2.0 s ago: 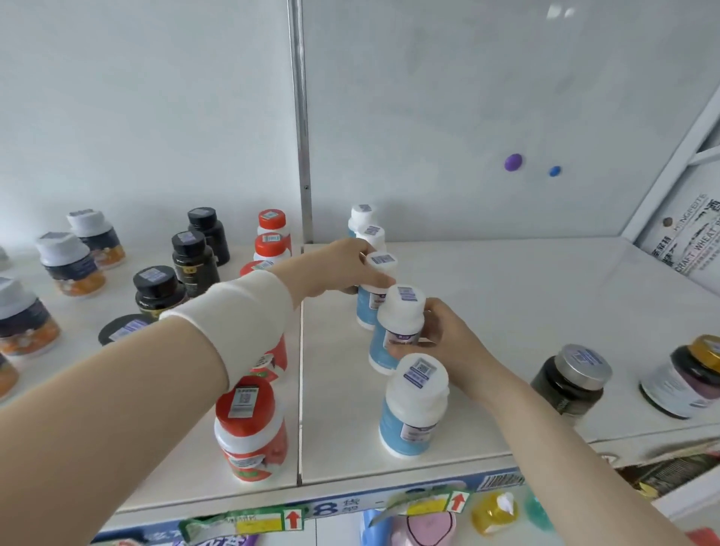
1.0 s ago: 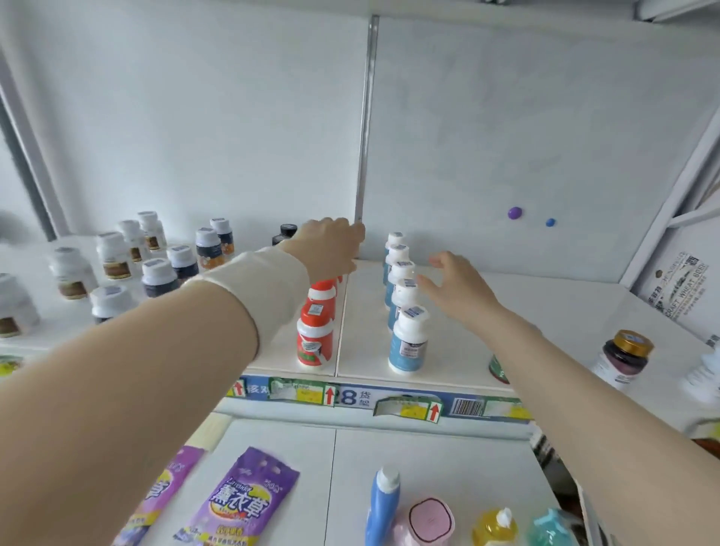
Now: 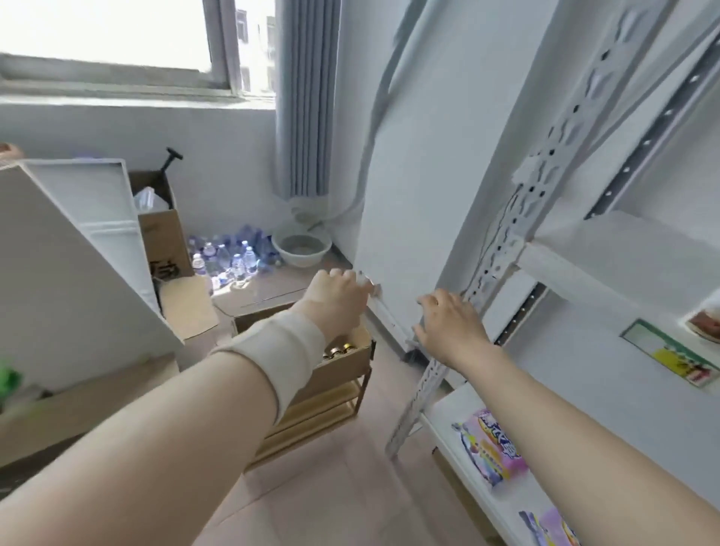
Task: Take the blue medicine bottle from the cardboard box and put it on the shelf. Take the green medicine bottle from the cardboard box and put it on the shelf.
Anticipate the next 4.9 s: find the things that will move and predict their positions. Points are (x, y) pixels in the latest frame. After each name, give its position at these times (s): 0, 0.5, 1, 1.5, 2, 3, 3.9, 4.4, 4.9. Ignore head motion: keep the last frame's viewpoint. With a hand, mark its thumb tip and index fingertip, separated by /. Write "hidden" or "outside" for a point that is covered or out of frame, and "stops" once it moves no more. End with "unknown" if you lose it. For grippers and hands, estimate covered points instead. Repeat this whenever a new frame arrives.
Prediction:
green bottle with silver cap: hidden (304, 363) (304, 363) (296, 375) (305, 282) outside hidden hidden outside
green bottle with silver cap: hidden (317, 361) (317, 361) (312, 371) (337, 299) outside hidden hidden outside
left hand: (358, 305)/(362, 278) (302, 324)/(294, 319) (294, 363)/(284, 367) (300, 366)/(291, 372) (311, 274)/(308, 275) outside unknown
right hand: (414, 319)/(422, 296) (342, 326)/(347, 319) (308, 357)/(311, 346) (310, 371)/(303, 362) (332, 299)/(337, 292) outside unknown

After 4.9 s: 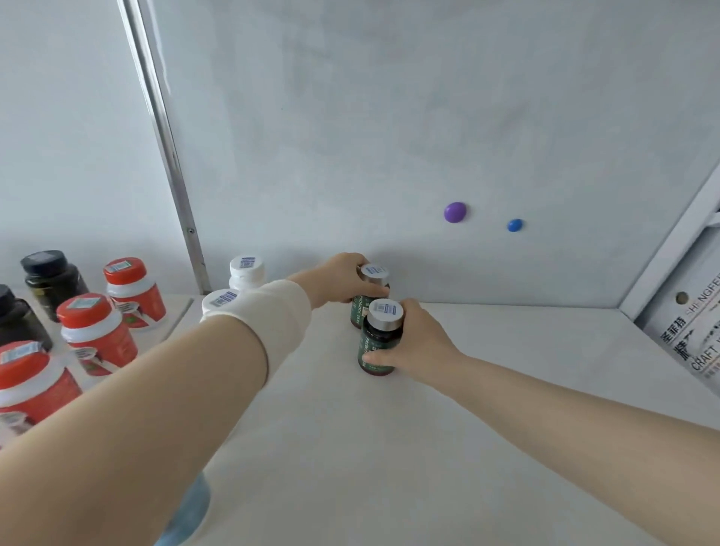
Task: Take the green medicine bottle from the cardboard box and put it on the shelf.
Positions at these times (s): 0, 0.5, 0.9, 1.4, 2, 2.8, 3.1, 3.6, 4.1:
green bottle with silver cap: (380, 337) (373, 330) (377, 321) stops
left hand: (387, 292)/(375, 279) (390, 283)/(376, 265) (304, 275)/(301, 228) unknown
right hand: (361, 353)/(384, 314) (354, 347)/(383, 307) (353, 323)/(383, 260) outside unknown

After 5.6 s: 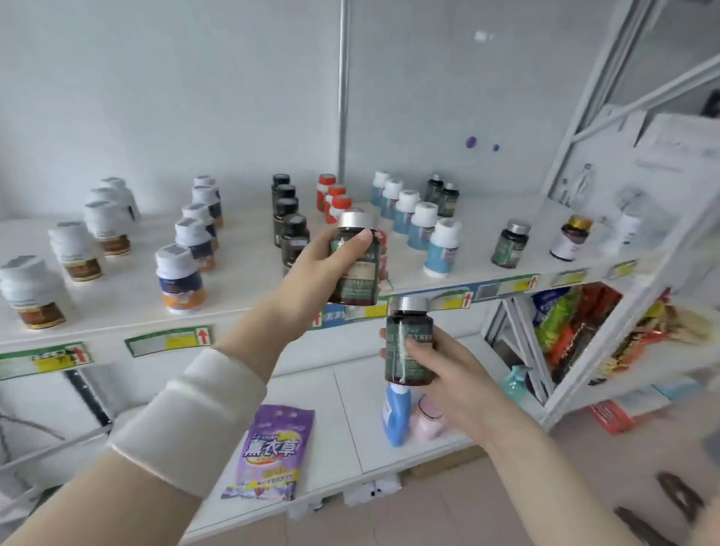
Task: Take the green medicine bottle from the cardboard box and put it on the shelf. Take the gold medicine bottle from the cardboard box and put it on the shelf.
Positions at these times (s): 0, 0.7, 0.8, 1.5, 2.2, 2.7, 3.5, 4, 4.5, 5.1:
green bottle with silver cap: (354, 259) (490, 168) (481, 172) (462, 207) stops
green bottle with silver cap: (409, 340) (538, 185) (529, 184) (485, 221) stops
left hand: (373, 234)/(373, 233) (510, 145)/(509, 153) (500, 150)/(496, 156) (477, 201)/(465, 198) (476, 181)/(461, 175) (423, 182)/(413, 166) outside outside outside outside
right hand: (406, 347)/(388, 327) (530, 184)/(528, 175) (521, 190)/(523, 176) (480, 231)/(480, 212) (492, 205)/(489, 189) (459, 196)/(453, 173) outside outside outside outside

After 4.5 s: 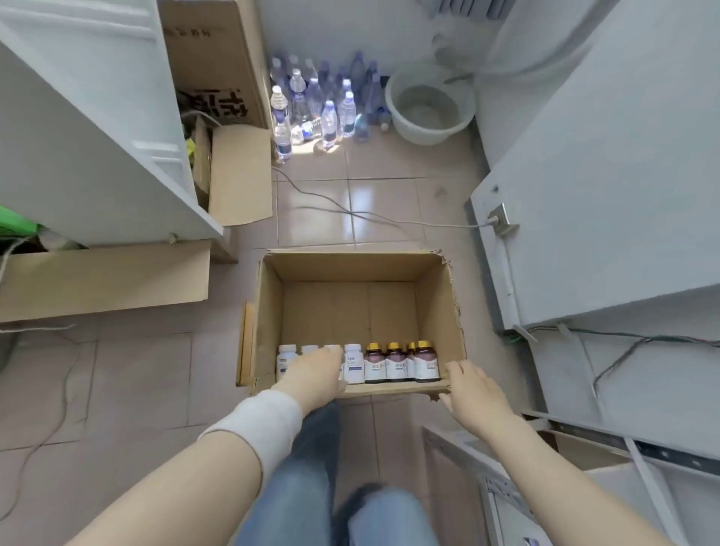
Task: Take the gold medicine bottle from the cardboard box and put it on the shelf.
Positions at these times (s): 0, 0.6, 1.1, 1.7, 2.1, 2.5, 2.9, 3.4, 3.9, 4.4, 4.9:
dark bottle with gold cap: (375, 362) (375, 362) (376, 352) (377, 313) outside hidden hidden hidden hidden hidden hidden
dark bottle with gold cap: (425, 361) (425, 361) (413, 351) (446, 371) outside hidden hidden hidden hidden hidden hidden
left hand: (345, 375)/(341, 355) (380, 346)/(369, 337) (380, 340)/(368, 333) (377, 288)/(375, 282) (544, 495)/(538, 505) unknown
right hand: (438, 386)/(443, 361) (411, 348)/(412, 338) (407, 365)/(414, 330) (425, 361)/(452, 354) outside unknown

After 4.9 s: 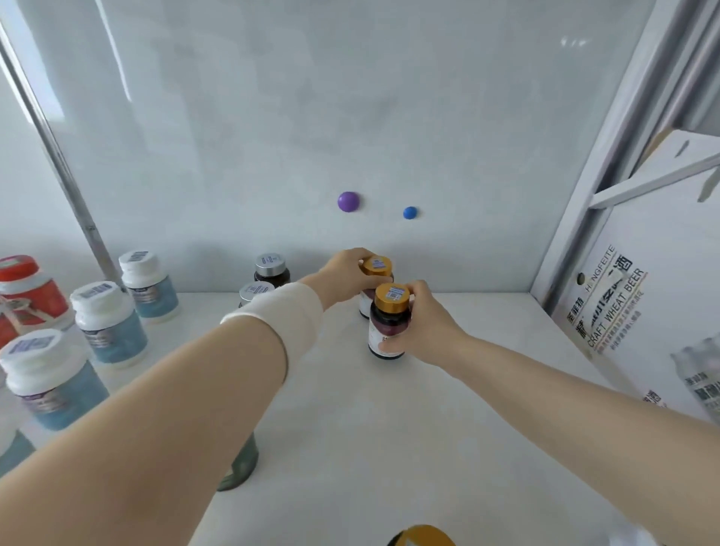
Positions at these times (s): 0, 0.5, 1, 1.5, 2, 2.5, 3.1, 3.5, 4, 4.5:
left hand: (392, 280)/(382, 265) (391, 275)/(380, 260) (315, 266)/(320, 223) outside unknown
right hand: (376, 341)/(392, 295) (370, 335)/(387, 294) (367, 297)/(383, 260) outside unknown

